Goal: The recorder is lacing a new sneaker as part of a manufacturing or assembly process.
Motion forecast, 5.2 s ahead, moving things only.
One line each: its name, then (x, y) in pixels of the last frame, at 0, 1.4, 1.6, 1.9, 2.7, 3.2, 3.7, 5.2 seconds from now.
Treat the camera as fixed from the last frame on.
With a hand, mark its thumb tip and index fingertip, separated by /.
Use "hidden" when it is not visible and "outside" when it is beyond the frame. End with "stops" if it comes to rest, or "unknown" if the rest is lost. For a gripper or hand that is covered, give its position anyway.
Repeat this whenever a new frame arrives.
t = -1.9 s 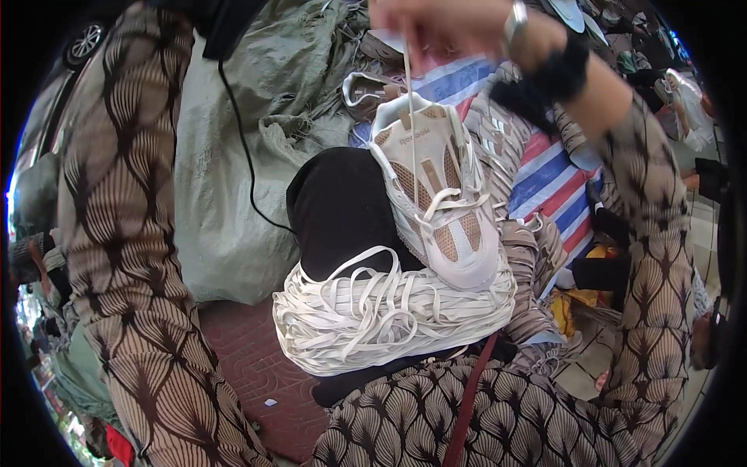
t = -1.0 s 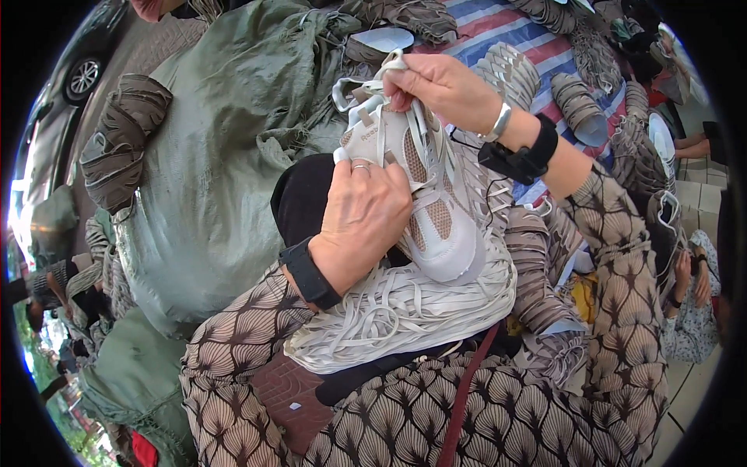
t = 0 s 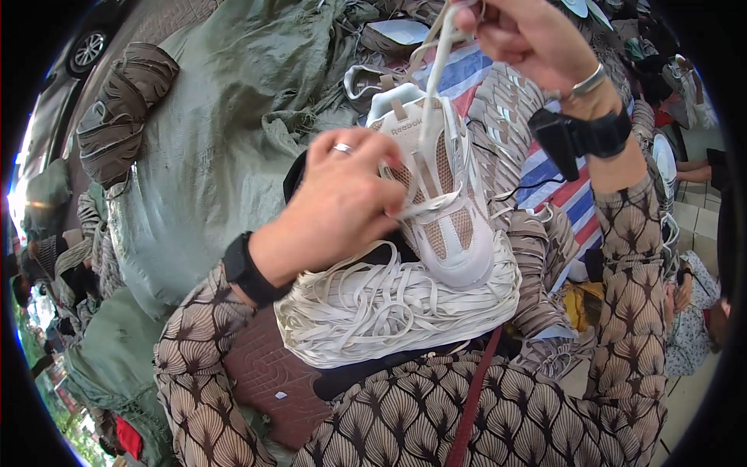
white and beige sneaker upper: (434, 187) (447, 185) (445, 184) (448, 180) (469, 187) (485, 189) (457, 180) (444, 199)
flat white shoelace: (427, 201) (450, 188) (448, 186) (457, 181) (463, 184) (470, 174) (436, 190) (430, 194)
left hand: (387, 224)/(393, 216) (434, 188)/(441, 161) (421, 195)/(432, 169) (429, 242)/(445, 221) (435, 204)/(426, 198) (448, 184)/(441, 182) (419, 170)/(420, 112) (419, 78)/(445, 88)

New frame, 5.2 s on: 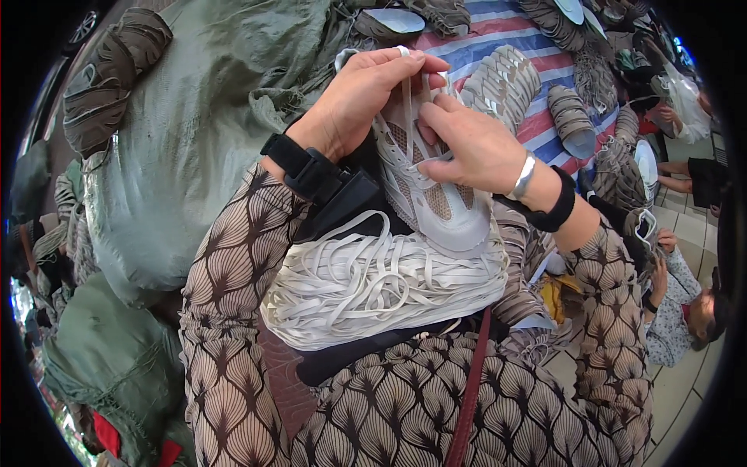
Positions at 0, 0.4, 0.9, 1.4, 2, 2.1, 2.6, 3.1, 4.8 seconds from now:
white and beige sneaker upper: (434, 175) (432, 166) (438, 159) (438, 159) (438, 159) (438, 159) (431, 158) (428, 159) (434, 159)
flat white shoelace: (420, 169) (426, 164) (446, 155) (437, 156) (428, 159) (432, 158) (432, 159) (427, 160) (433, 163)
left hand: (420, 54)/(442, 68) (414, 9)/(454, 39) (122, 170)/(134, 154) (111, 295)/(112, 292) (135, 217)/(142, 203) (202, 159)/(212, 149) (378, 169)/(367, 173) (388, 167)/(373, 176) (403, 145)/(390, 152)
right hand: (427, 164)/(436, 135) (430, 104)/(413, 121) unknown

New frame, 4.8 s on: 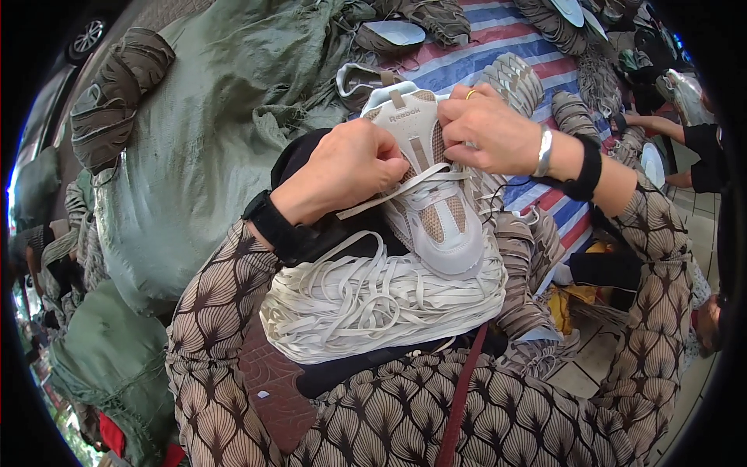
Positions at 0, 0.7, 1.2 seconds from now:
left hand: (399, 165)/(387, 172) outside outside
right hand: (452, 157)/(460, 153) outside outside

